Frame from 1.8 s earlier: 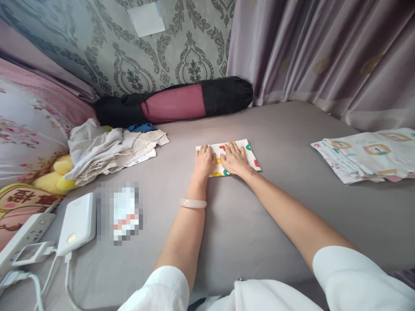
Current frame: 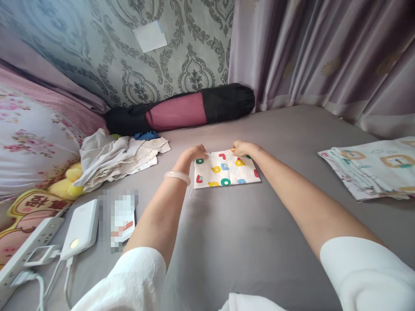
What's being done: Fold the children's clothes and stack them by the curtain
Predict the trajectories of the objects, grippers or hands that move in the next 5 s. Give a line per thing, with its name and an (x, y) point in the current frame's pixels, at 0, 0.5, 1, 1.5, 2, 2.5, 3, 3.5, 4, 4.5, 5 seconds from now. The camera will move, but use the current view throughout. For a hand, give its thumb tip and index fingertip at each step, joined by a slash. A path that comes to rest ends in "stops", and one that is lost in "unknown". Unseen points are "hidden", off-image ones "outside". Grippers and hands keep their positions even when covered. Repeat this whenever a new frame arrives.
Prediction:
white garment with colorful letter print: (226, 168) (225, 165) (221, 139) (222, 162) (224, 166) stops
left hand: (206, 158)/(206, 155) (204, 152)/(204, 149) (197, 132)/(199, 127) (199, 173)/(207, 169) (201, 188)/(217, 180) (217, 165)/(218, 160) (221, 165)/(218, 158) (220, 162)/(220, 153) (218, 160)/(217, 152) (217, 160)/(214, 153) (212, 159)/(206, 153)
right hand: (236, 157)/(233, 152) (239, 147)/(235, 146) (246, 126)/(238, 124) (250, 166)/(237, 166) (252, 181)/(232, 179) (226, 162)/(223, 154) (226, 165)/(225, 155) (224, 163)/(222, 153) (227, 160)/(227, 151) (229, 158)/(230, 150) (233, 156)/(236, 148)

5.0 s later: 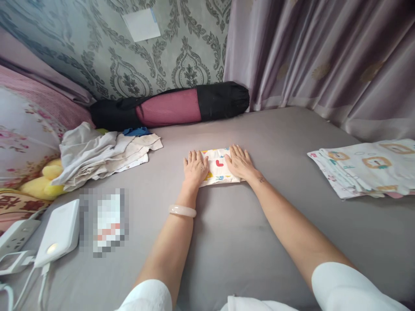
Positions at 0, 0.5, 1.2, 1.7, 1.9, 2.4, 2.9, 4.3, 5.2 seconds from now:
left hand: (206, 157)/(199, 151) (203, 158)/(197, 153) (179, 153)/(183, 150) (178, 153)/(180, 150) (178, 153)/(179, 150) (177, 153)/(178, 150) (174, 153)/(176, 150) (202, 162)/(205, 153) (207, 161)/(206, 153)
right hand: (226, 155)/(230, 147) (229, 155)/(235, 147) (218, 163)/(222, 153) (207, 163)/(211, 153) (206, 163)/(210, 153) (199, 161)/(204, 152) (191, 162)/(197, 153) (206, 160)/(208, 151) (216, 156)/(219, 150)

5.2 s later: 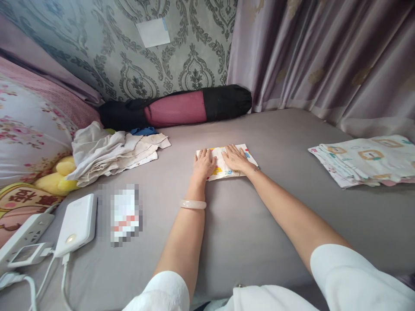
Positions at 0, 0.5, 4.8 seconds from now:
white garment with colorful letter print: (226, 162) (226, 162) (375, 157)
left hand: (215, 158)/(213, 151) (215, 157)/(210, 151) (379, 161)/(364, 166)
right hand: (224, 153)/(225, 148) (231, 153)/(235, 146) outside

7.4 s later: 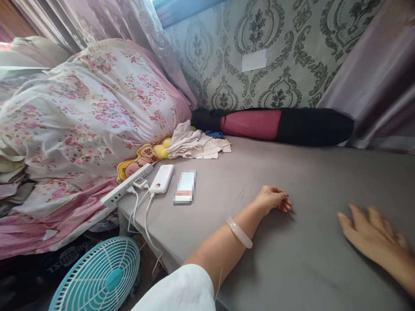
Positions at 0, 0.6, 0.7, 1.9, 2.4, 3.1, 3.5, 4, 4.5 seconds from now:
white long-sleeved child's shirt: (185, 138) (185, 138) (185, 138) (185, 138) (201, 131) (251, 165) (283, 180) (292, 187) (293, 192)
left hand: (288, 196)/(289, 197) (229, 154)/(233, 155) (219, 150)/(222, 151) unknown
right hand: (343, 216)/(350, 200) (305, 207)/(310, 197) (305, 207)/(310, 197) (306, 206)/(312, 198) (306, 205)/(311, 198) (309, 207)/(307, 197) (298, 206)/(291, 189) (297, 210)/(290, 202) (294, 209)/(296, 198)

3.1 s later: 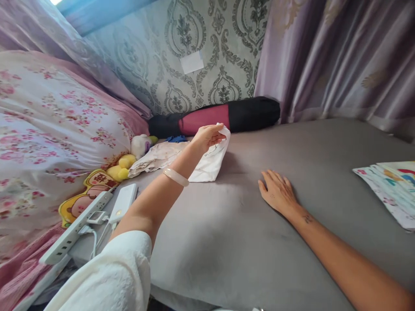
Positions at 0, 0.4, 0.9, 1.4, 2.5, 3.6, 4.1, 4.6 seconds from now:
white long-sleeved child's shirt: (209, 161) (236, 166) (246, 169) (249, 173) (253, 155) (262, 140) (250, 127) (244, 135)
left hand: (227, 123)/(224, 129) (277, 137)/(271, 143) (301, 162)/(298, 172) (259, 164)/(274, 161) (227, 129)/(225, 130) (208, 94)/(205, 98) unknown
right hand: (262, 181)/(261, 173) (250, 184)/(244, 172) (253, 187)/(248, 182) (251, 187)/(251, 178) (303, 145)/(300, 136) (338, 73)/(333, 84) (305, 74)/(305, 82) (299, 88)/(303, 92)

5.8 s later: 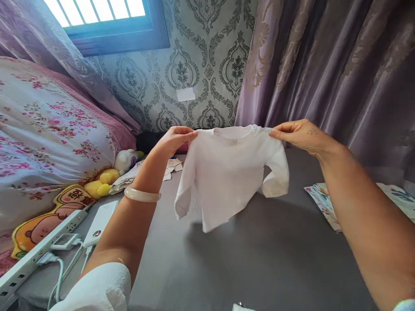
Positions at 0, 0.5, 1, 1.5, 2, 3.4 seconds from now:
white long-sleeved child's shirt: (228, 171) (230, 155) (235, 168) (230, 214) (227, 219) (225, 211)
left hand: (200, 133)/(196, 137) (193, 126)/(194, 130) (176, 141)/(180, 137) (189, 156)/(190, 159) (199, 177)/(197, 179) (203, 171)/(202, 173)
right hand: (267, 132)/(268, 135) (269, 126)/(268, 126) (293, 140)/(290, 133) (259, 155)/(258, 157) (244, 177)/(246, 179) (241, 174)/(242, 175)

